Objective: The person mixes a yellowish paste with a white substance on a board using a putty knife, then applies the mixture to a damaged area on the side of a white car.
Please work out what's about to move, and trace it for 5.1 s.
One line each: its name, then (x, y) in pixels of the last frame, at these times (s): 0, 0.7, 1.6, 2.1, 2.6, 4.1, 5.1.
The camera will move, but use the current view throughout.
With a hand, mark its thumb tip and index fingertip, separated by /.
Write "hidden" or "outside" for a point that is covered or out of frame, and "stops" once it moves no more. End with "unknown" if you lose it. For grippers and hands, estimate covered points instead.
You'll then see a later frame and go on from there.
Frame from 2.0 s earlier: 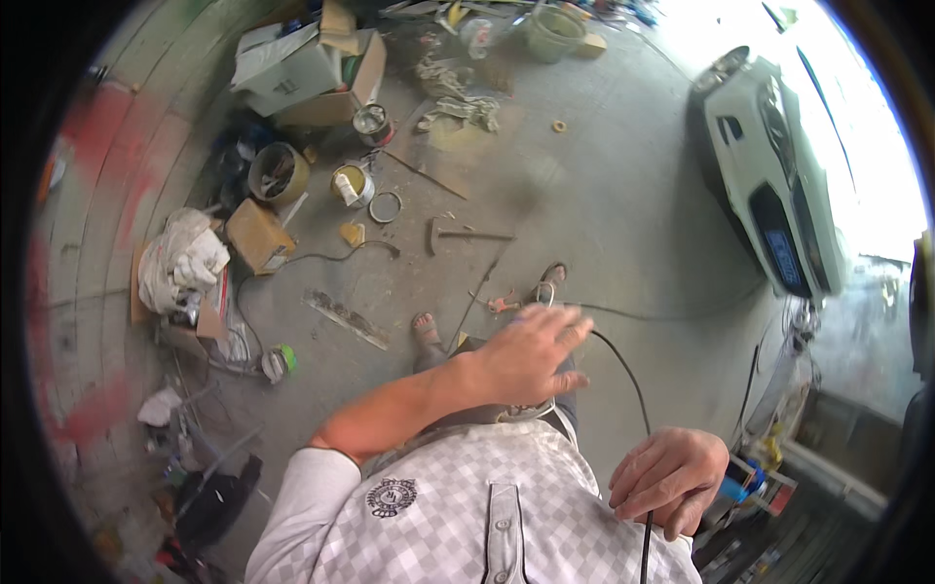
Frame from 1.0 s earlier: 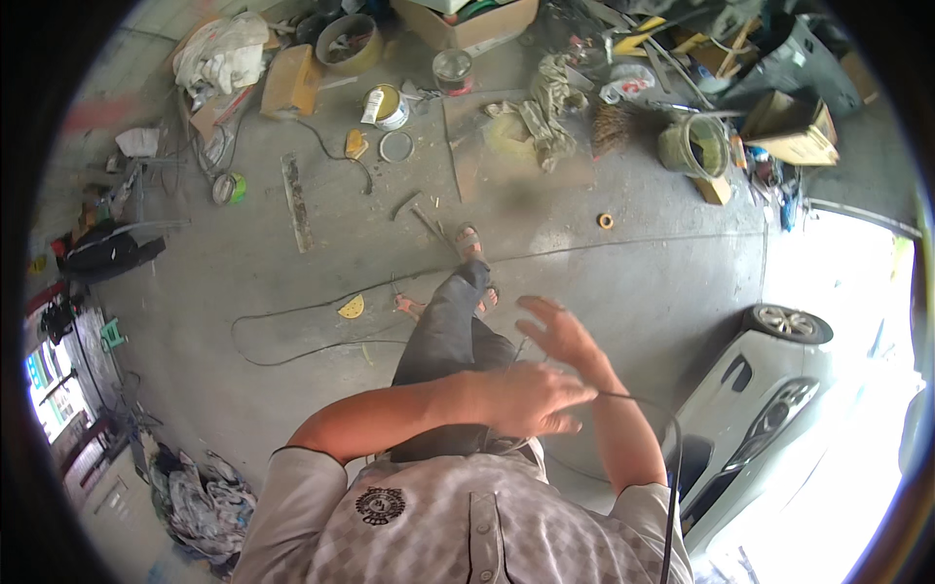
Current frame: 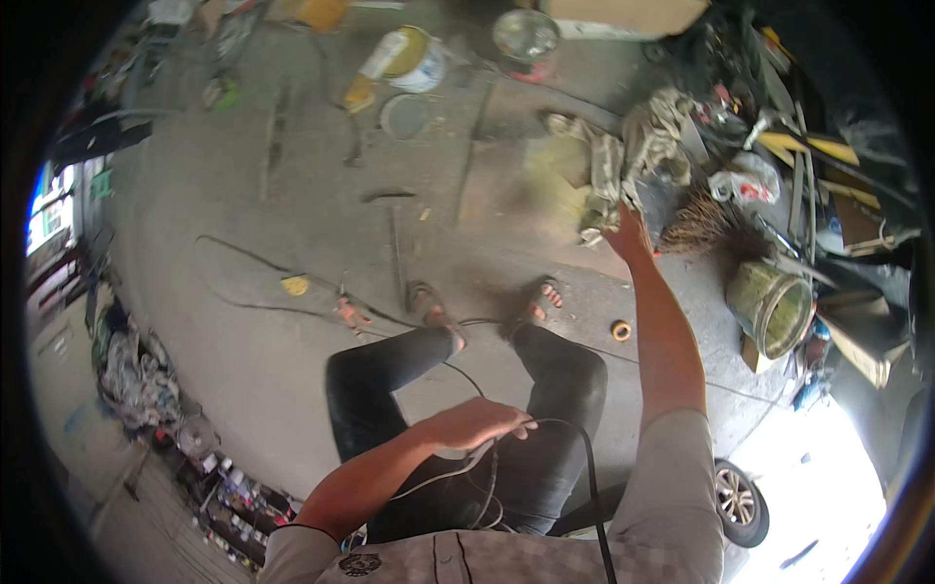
large stained mixing board: (541, 178) (565, 176) (534, 169) (531, 167) (522, 164) stops
crumpled beige rag: (605, 178) (762, 209) (741, 199) stops
wide flat metal scraper: hidden (487, 136) (487, 136) (487, 136) (487, 136) (534, 186) (480, 168)
putty knife with handle: hidden hidden hidden hidden hidden (470, 165) (420, 192)
left hand: (516, 420)/(529, 425) (451, 217)/(444, 213) (482, 164)/(465, 124) (472, 215)/(471, 196) (502, 254)/(504, 229) (444, 164)/(447, 175) (361, 108)/(351, 108)
right hand: (603, 233)/(619, 201) (768, 265)/(778, 277) (572, 244)/(574, 245) (631, 234)/(646, 231) (699, 159)/(702, 160) (511, 207)/(494, 172) (484, 157)/(477, 141)

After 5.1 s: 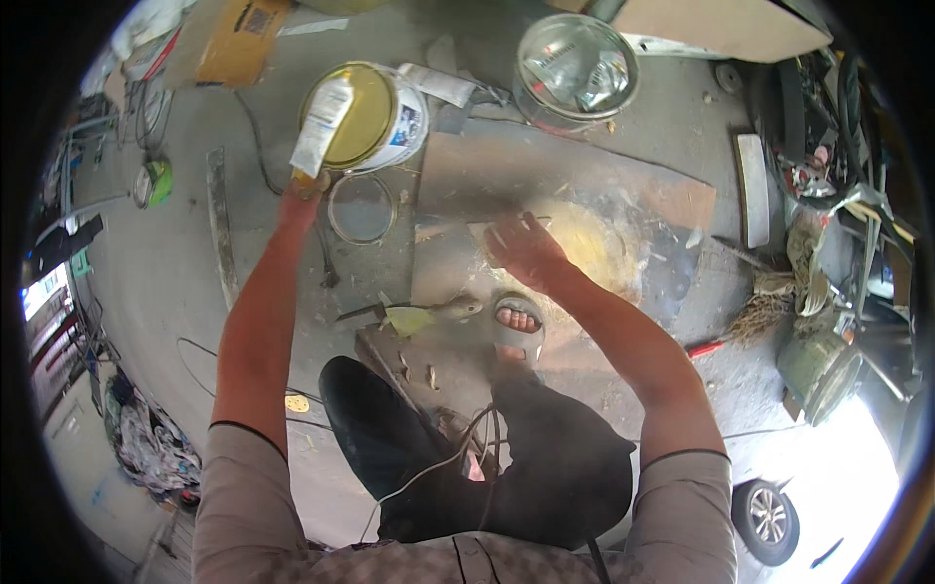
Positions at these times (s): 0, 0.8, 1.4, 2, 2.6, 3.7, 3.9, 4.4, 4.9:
wide flat metal scraper: (494, 241) (601, 255) (527, 244) (433, 234) (368, 255) (565, 265) (564, 267) (567, 262) (564, 258)
putty knife with handle: (427, 315) (427, 315) (427, 315) (427, 315) (440, 328) (541, 343) (539, 334) (544, 295) (549, 291)
yellow plastic spreader: (307, 181) (304, 243) (302, 319) (454, 339) stops
left hand: (321, 187)/(308, 186) (303, 267)/(319, 229) (293, 336)/(311, 297) (409, 301)/(406, 286) (342, 307)/(349, 295) (533, 351)/(547, 314) (532, 360)/(541, 310) (531, 346)/(548, 317) (524, 351)/(539, 313)
right hand: (507, 251)/(494, 228) (623, 238)/(565, 225) (597, 226)/(600, 231) (434, 270)/(421, 260) (478, 331)/(473, 309) (553, 302)/(548, 297) (551, 292)/(545, 287) (559, 260)/(549, 262) (567, 252)/(560, 247)

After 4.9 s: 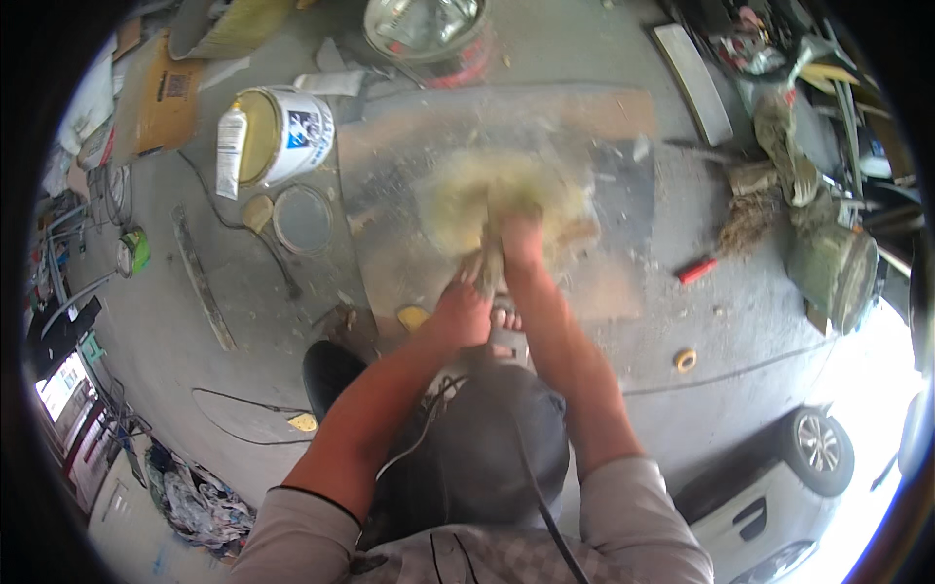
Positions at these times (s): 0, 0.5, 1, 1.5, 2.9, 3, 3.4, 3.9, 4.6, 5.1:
wide flat metal scraper: (507, 209) (513, 210) (512, 213) (480, 227) (492, 212) stops
putty knife with handle: (495, 245) (550, 215) (559, 200) (549, 228) (505, 248) (509, 242) (509, 237) (476, 270) (422, 228) (442, 228)
left hand: (492, 316)/(497, 273) (482, 298)/(492, 257) (472, 230)/(507, 188) (463, 226)/(468, 196) (498, 305)/(508, 262) (501, 308)/(510, 260) (500, 310)/(503, 268) (472, 259)/(481, 253) (418, 273)/(420, 267) (425, 254)/(418, 253)
right hand: (505, 201)/(497, 199) (549, 204)/(551, 199) (558, 194)/(557, 192) (551, 220)/(546, 217) (507, 222)/(494, 226) (508, 220)/(497, 219) (509, 205)/(499, 201) (504, 215)/(499, 216) (514, 222)/(497, 193) (494, 217)/(491, 208)

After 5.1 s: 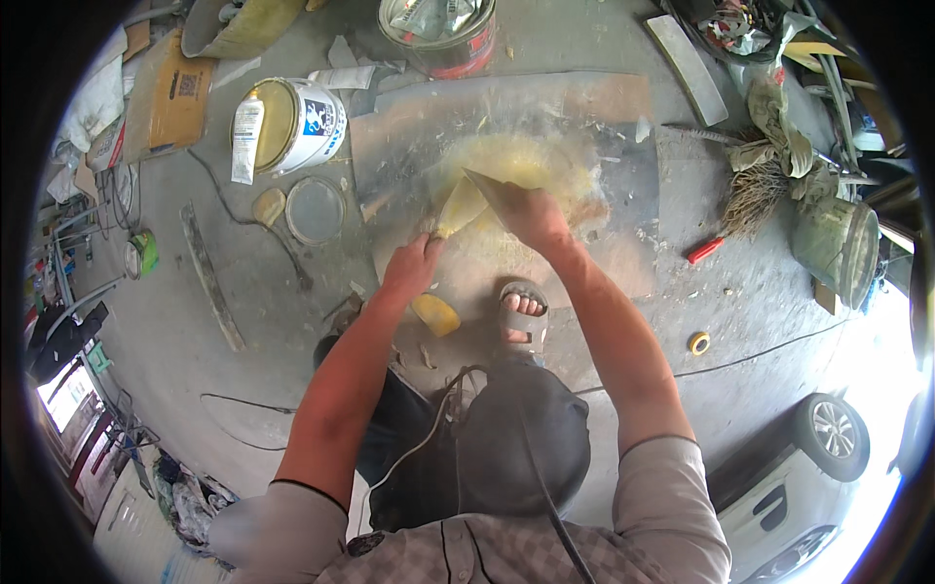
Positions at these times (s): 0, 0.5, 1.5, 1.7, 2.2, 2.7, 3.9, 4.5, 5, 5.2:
wide flat metal scraper: (500, 196) (465, 223) (481, 204) (476, 203) (445, 216) (491, 217) (501, 199) (501, 197) (472, 165) (537, 130)
putty knife with handle: (454, 216) (450, 223) (435, 223) (430, 224) (418, 225) (442, 221) (444, 215) (447, 224) (446, 223) (417, 231)
left hand: (438, 242)/(431, 242) (444, 248)/(446, 256) (425, 238)/(411, 255) (425, 238)/(411, 255) (422, 239)/(410, 253) (435, 242)/(421, 244) (437, 239)/(418, 247) (444, 247)/(429, 254) (444, 249)/(430, 251) (398, 259)/(388, 267)
right hand: (505, 203)/(502, 195) (470, 236)/(470, 230) (460, 216)/(469, 216) (457, 214)/(465, 211) (459, 211)/(469, 206) (504, 203)/(512, 200) (486, 212)/(496, 218) (508, 212)/(520, 205) (474, 171)/(481, 168) (505, 158)/(506, 160)

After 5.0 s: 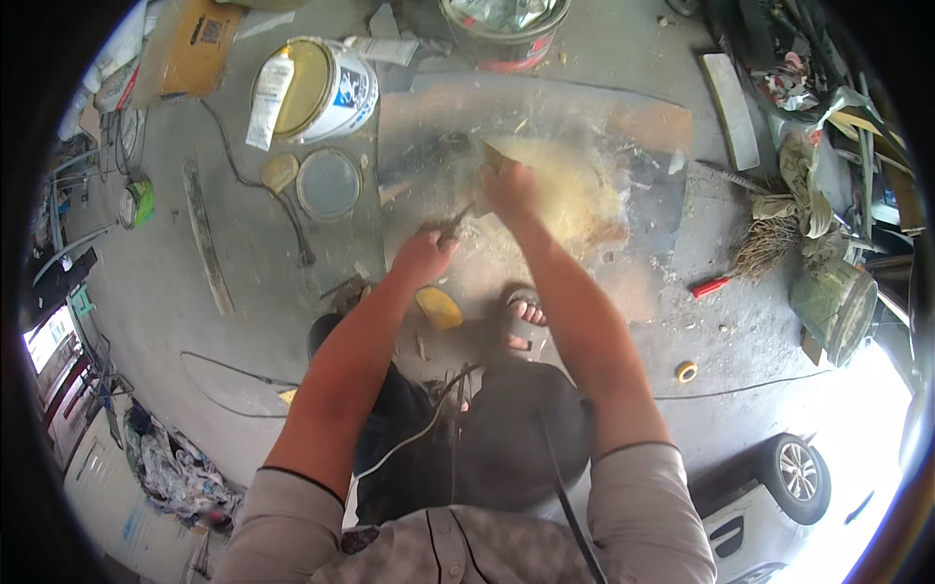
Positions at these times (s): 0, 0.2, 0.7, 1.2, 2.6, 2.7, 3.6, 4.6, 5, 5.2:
wide flat metal scraper: (500, 164) (572, 140) (514, 211) (460, 280) (425, 215) (416, 228) (486, 160) (382, 298) stops
putty knife with handle: (462, 216) (432, 221) (276, 314) (334, 314) (325, 293) (336, 292) (273, 289) (384, 112) (376, 111) (361, 101)
white hardener tube: (269, 101) (269, 101) (269, 101) (269, 101) (269, 101) (269, 101) (269, 101) (294, 77) (302, 79) (289, 73)
left hand: (457, 244)/(440, 242) (409, 247)/(396, 252) (272, 359)/(283, 367) (332, 364)/(341, 363) (342, 327)/(333, 310) (347, 318)/(335, 305) (267, 313)/(247, 306) (327, 125)/(281, 62) (330, 116)/(284, 51) (316, 104)/(279, 50)
right hand: (502, 170)/(508, 167) (536, 163)/(535, 164) (507, 140)/(511, 144) (463, 279)/(463, 276) (380, 251)/(357, 216) (353, 294)/(330, 245) (416, 193)/(414, 161) (409, 151)/(415, 157) (404, 150)/(410, 167) (396, 141)/(398, 153)

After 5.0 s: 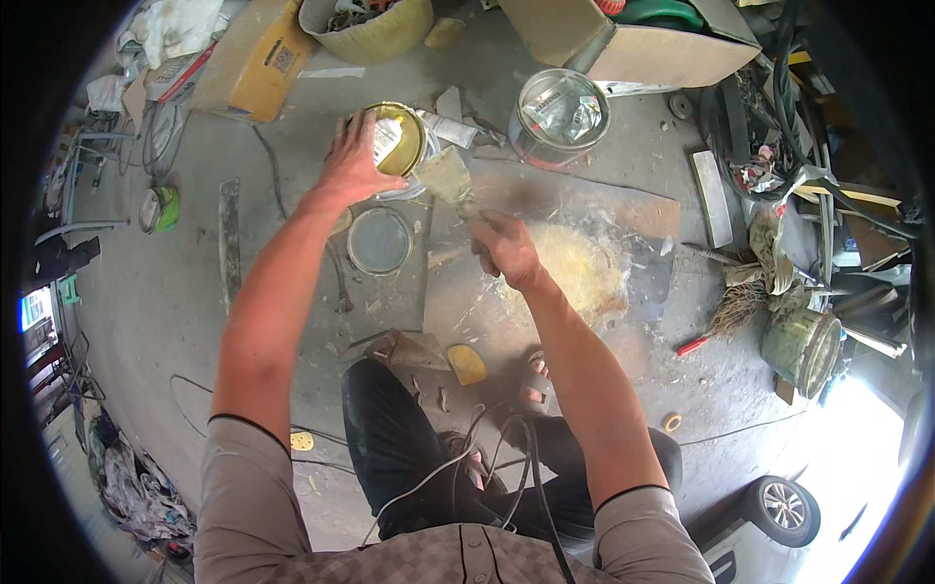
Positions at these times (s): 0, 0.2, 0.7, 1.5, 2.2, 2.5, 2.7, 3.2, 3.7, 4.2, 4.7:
putty knife with handle: (453, 187) (447, 176) (395, 146) (394, 148) (548, 199) (576, 276) (569, 286) (576, 280) (393, 154) (397, 157) (601, 284)
round gold can lid: (389, 140) (384, 131) (352, 122) (361, 122) (343, 125) (352, 127) (354, 129) (356, 125) (358, 123) (361, 122) (387, 139)
white hardener tube: (383, 140) (375, 131) (334, 127) (343, 117) (333, 123) (337, 124) (340, 129) (342, 126) (339, 123) (341, 119) (378, 138)
left hand: (400, 180)/(369, 108) (396, 167)/(366, 105) (352, 134)/(362, 116) (361, 139)/(366, 114) (353, 132)/(358, 121) (355, 135)/(353, 110) (357, 140)/(348, 110) (360, 139)/(360, 117) (361, 133)/(366, 121) (365, 137)/(368, 123) (393, 170)/(372, 117)
right hand: (474, 224)/(474, 239) (473, 217)/(470, 227) (424, 152)/(423, 139) (393, 160)/(392, 138) (605, 205)/(593, 196) (608, 304)/(603, 284) (589, 335)/(583, 310) (606, 319)/(597, 289) (396, 146)/(405, 140) (430, 150)/(430, 151) (627, 292)/(616, 289)

